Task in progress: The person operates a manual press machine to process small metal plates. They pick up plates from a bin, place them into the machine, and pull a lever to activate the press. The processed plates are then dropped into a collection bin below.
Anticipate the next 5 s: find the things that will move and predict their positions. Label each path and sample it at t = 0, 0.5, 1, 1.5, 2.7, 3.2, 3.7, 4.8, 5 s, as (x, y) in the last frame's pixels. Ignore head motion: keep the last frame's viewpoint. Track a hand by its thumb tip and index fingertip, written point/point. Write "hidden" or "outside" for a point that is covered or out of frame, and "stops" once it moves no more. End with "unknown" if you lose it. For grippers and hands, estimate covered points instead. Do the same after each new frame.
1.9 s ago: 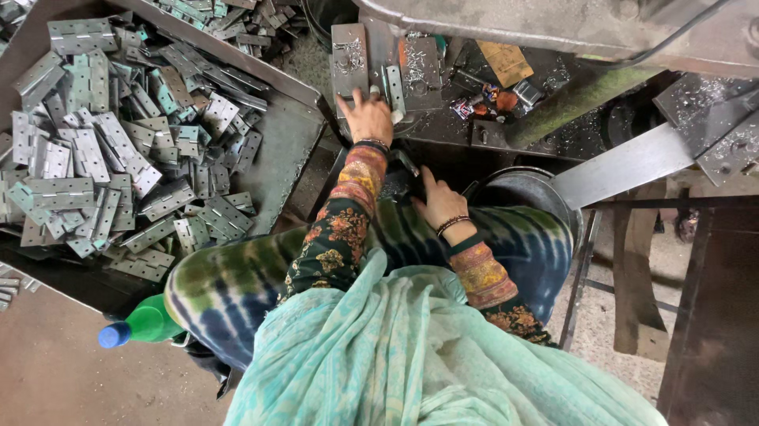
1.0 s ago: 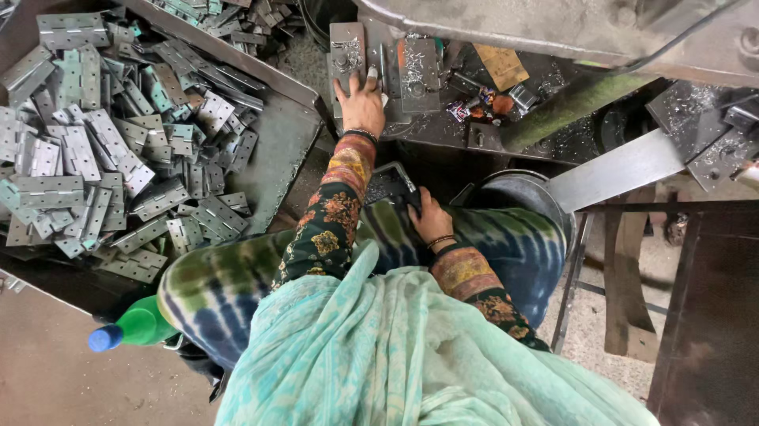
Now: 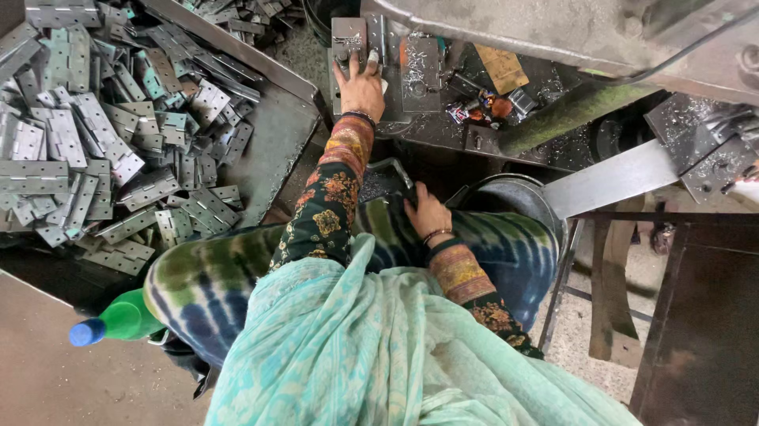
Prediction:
steel butt hinge: hidden hidden (192, 204) (188, 191) (380, 90) (369, 77) (371, 80) (371, 57) (377, 57)
left hand: (373, 87)/(376, 72) (330, 110)/(318, 96) (224, 187)/(195, 200) (238, 183)/(210, 187) (380, 134)/(380, 115) (370, 117)/(372, 106) (361, 109)/(361, 98) (363, 95)/(366, 78) (364, 91)/(365, 76)

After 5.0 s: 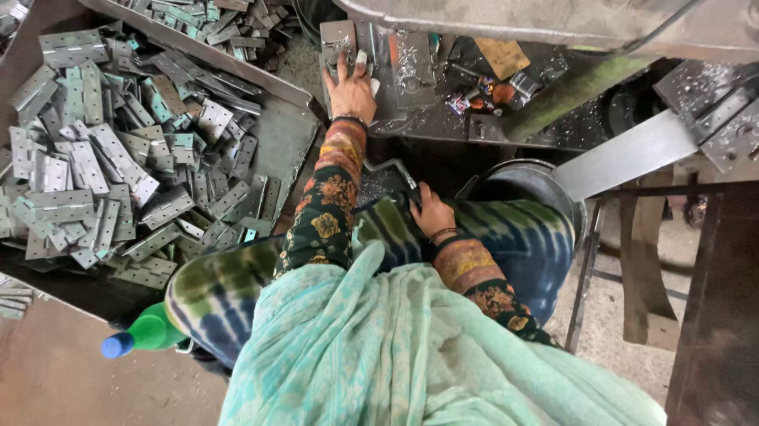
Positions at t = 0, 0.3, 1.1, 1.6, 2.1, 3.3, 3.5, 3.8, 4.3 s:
steel butt hinge: (374, 50) (367, 53) (373, 101) (399, 94) (372, 88) (366, 44) (367, 38) (367, 28) (357, 37)
steel butt hinge: (264, 196) (264, 196) (264, 196) (264, 196) (264, 196) (264, 196) (264, 196) (264, 196) (241, 194)
left hand: (364, 86)/(363, 70) (364, 91)/(359, 75) (364, 127)/(364, 111) (366, 98)/(363, 74) (376, 116)/(365, 108) (356, 83)/(357, 67) (356, 78)/(358, 63) (362, 57)/(359, 40) (262, 167)/(253, 154)
right hand: (408, 196)/(420, 176) (404, 193)/(415, 173) (403, 191)/(415, 170) (414, 104)/(425, 93) (393, 151)/(395, 125) (404, 193)/(416, 175) (404, 193)/(416, 175) (406, 195)/(416, 174) (398, 192)/(410, 170)

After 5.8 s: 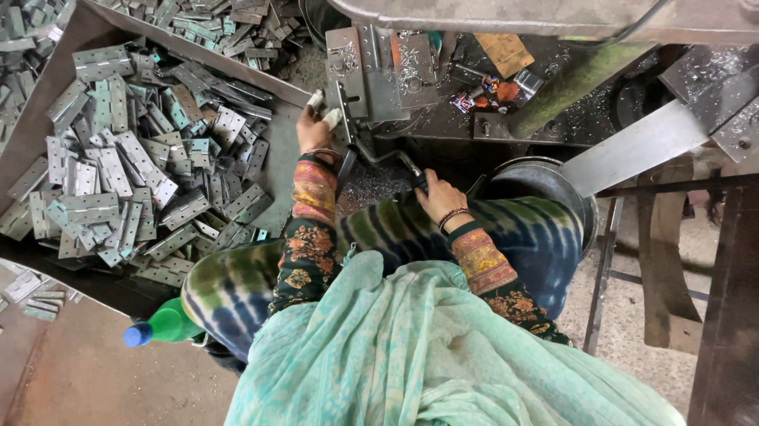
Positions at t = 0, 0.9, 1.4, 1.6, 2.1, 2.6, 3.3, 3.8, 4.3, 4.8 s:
steel butt hinge: (344, 112) (378, 92) (378, 84) (379, 80) (381, 78) (381, 70) (379, 54) (382, 51) (383, 98) (386, 105)
left hand: (337, 111)/(321, 92) (390, 119)/(380, 114) (383, 110)/(376, 104) (385, 108)/(377, 99) (380, 107)/(377, 97) (375, 100)/(377, 88) (372, 93)/(374, 80) (375, 89)/(375, 78) (373, 137)/(372, 122) (381, 122)/(377, 113)
right hand: (416, 192)/(427, 173) (414, 189)/(428, 174) (415, 189)/(428, 173) (417, 199)/(430, 182) (418, 194)/(430, 177) (420, 195)/(432, 178) (419, 196)/(430, 179) (419, 194)/(430, 178) (415, 187)/(427, 172) (421, 154)/(432, 136)

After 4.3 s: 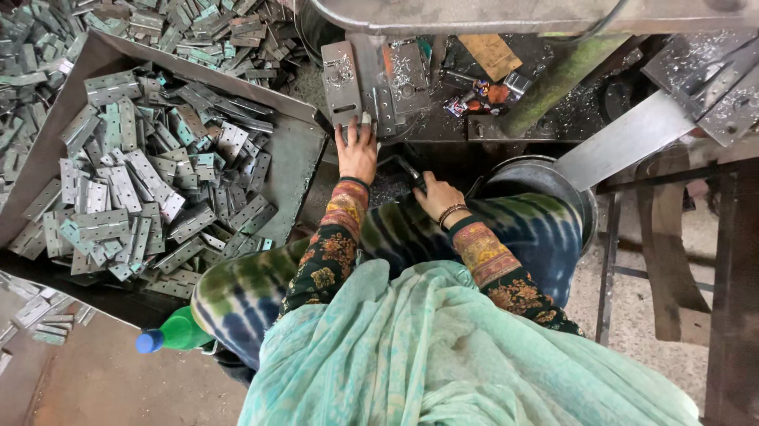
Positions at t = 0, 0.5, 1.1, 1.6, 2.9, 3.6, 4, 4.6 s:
steel butt hinge: (378, 109) (382, 115) (375, 112) (376, 100) (377, 84) (377, 80) (376, 70) (375, 70)
left hand: (372, 147)/(370, 133) (378, 132)/(374, 124) (356, 129)/(351, 110) (380, 127)/(374, 118) (375, 117)/(374, 108) (373, 114)/(374, 98) (370, 111)/(369, 97) (372, 108)/(371, 96)
right hand: (415, 192)/(426, 178) (418, 160)/(429, 142) (391, 136)/(382, 122) (410, 191)/(418, 166) (418, 200)/(429, 182) (422, 200)/(432, 181) (421, 200)/(430, 182) (421, 206)/(430, 187)

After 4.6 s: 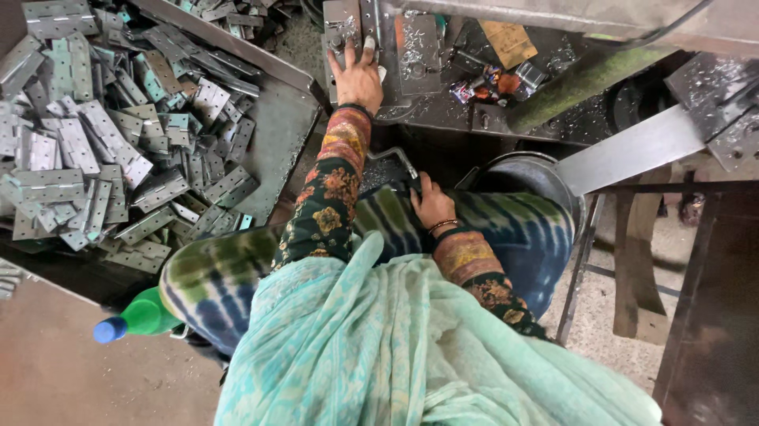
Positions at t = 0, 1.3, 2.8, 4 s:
steel butt hinge: (378, 26) (363, 11) (363, 11) hidden
steel butt hinge: (231, 189) (205, 177) (371, 59) (375, 38)
left hand: (370, 70)/(369, 56) (228, 144)/(226, 128) (378, 101)/(379, 79) (361, 79)/(362, 63)
right hand: (411, 185)/(422, 166) (399, 167)/(410, 146) (406, 181)/(416, 161) (409, 183)/(420, 166)

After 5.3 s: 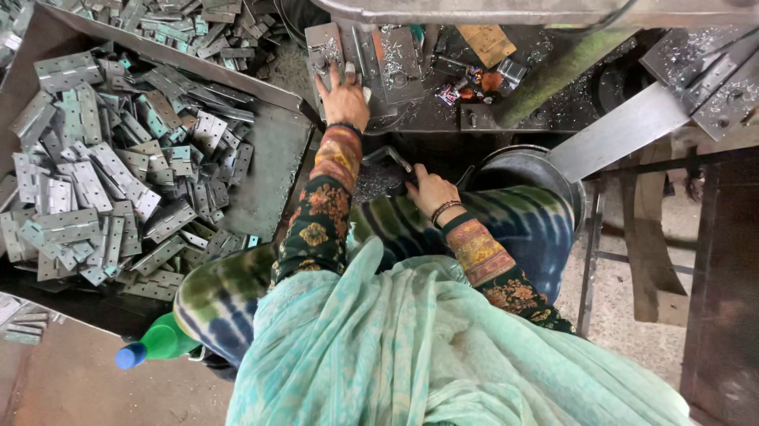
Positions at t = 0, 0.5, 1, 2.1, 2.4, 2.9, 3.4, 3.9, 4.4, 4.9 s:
steel butt hinge: (361, 62) (367, 104) (396, 105) (368, 80) (366, 86) (367, 69) (368, 61) (363, 57) (362, 34) (354, 43)
left hand: (363, 97)/(357, 84) (364, 133)/(362, 124) (372, 110)/(370, 100) (371, 108)/(364, 101) (374, 109)/(363, 97) (368, 101)/(363, 88) (370, 98)/(365, 87) (360, 95)/(359, 79) (362, 81)/(361, 68) (333, 91)/(322, 66)
right hand: (410, 188)/(420, 173) (406, 187)/(417, 169) (411, 117)/(421, 102) (411, 200)/(420, 177) (413, 199)/(423, 176) (410, 190)/(420, 172) (412, 199)/(421, 180) (410, 201)/(420, 181) (413, 189)/(422, 169) (406, 187)/(417, 163)

